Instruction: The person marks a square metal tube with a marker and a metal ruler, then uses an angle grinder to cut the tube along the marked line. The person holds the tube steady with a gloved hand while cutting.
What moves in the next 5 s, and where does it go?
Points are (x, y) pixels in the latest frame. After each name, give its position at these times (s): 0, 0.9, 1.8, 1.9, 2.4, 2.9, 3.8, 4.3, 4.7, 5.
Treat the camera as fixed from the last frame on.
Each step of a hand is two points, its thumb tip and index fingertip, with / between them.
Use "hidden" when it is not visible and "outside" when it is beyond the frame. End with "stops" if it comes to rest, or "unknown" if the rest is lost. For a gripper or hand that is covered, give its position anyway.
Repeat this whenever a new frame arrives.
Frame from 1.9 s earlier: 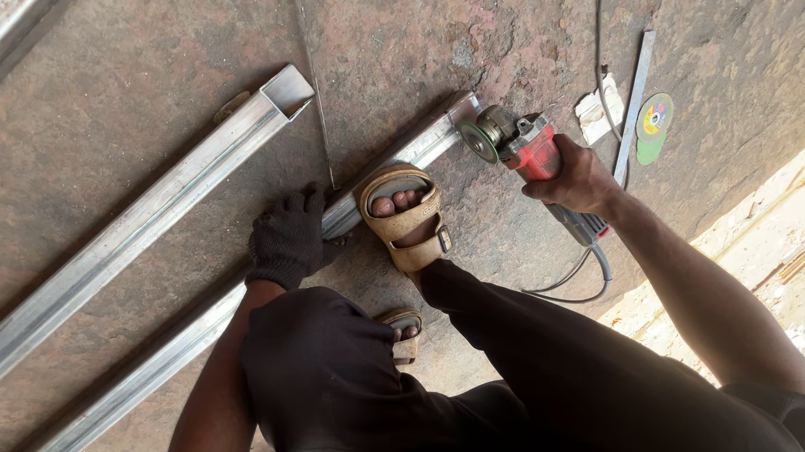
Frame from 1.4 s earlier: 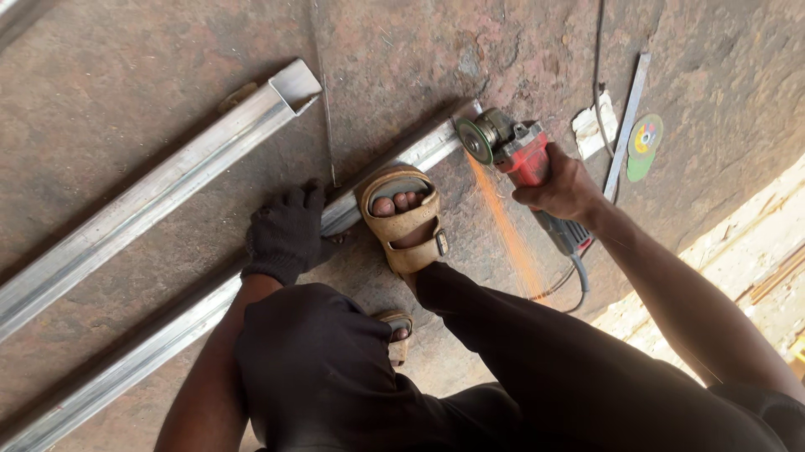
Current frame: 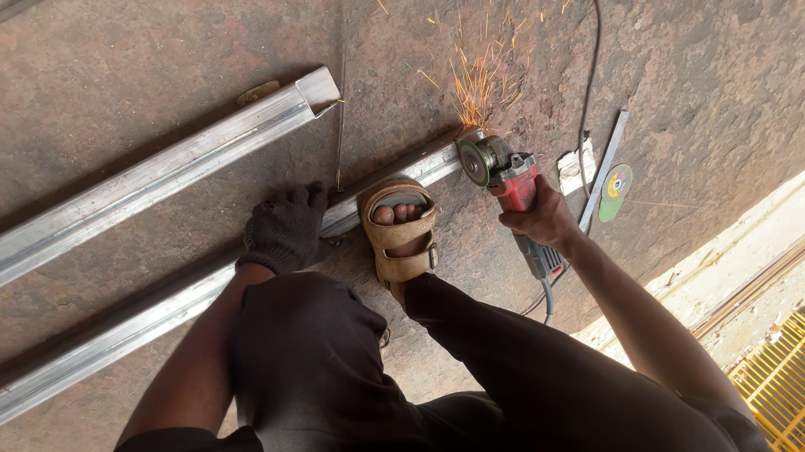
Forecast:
red angle grinder: (516, 191) (516, 187) (514, 183) (515, 184) (533, 178) (526, 192) (521, 187) (521, 173) (549, 180) (555, 191)
left hand: (338, 247)/(319, 186) (337, 244)/(317, 189) (326, 242)/(313, 189) (324, 234)/(316, 186) (335, 243)/(315, 189) (335, 243)/(318, 186) (341, 242)/(318, 184) (342, 242)/(319, 185) (337, 236)/(321, 181) (340, 234)/(321, 177)
right hand: (504, 219)/(526, 192) (506, 214)/(526, 191) (506, 213)/(527, 188) (503, 215)/(526, 187) (519, 205)/(537, 180) (514, 222)/(538, 196) (509, 218)/(531, 188) (506, 206)/(529, 177) (533, 205)/(551, 182) (538, 212)/(559, 190)

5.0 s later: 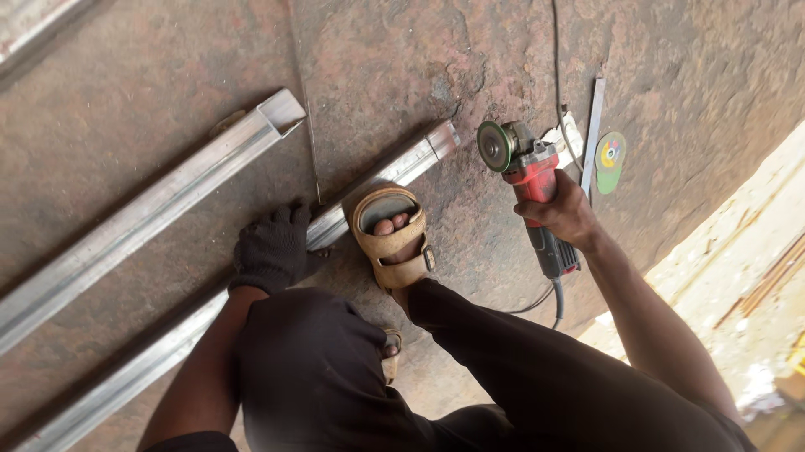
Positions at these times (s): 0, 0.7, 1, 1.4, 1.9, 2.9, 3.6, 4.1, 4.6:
red angle grinder: (535, 185) (534, 189) (536, 191) (535, 193) (567, 180) (532, 168) (531, 161) (534, 159) (527, 160)
square metal tube: (211, 314) (189, 308) (194, 296) (204, 309) (205, 307) (217, 309) (248, 278) stops
left hand: (328, 253)/(303, 201) (329, 251)/(302, 198) (323, 243)/(288, 198) (325, 263)/(292, 212) (324, 263)/(295, 216) (302, 277)/(287, 244) (374, 245)/(347, 187) (356, 242)/(334, 190) (352, 241)/(336, 190)
right hand: (520, 208)/(539, 183) (519, 216)/(541, 191) (521, 219)/(542, 194) (524, 220)/(543, 193) (553, 213)/(570, 183) (540, 200)/(546, 168) (538, 198)/(539, 159) (545, 190)/(546, 159) (537, 192)/(540, 158)

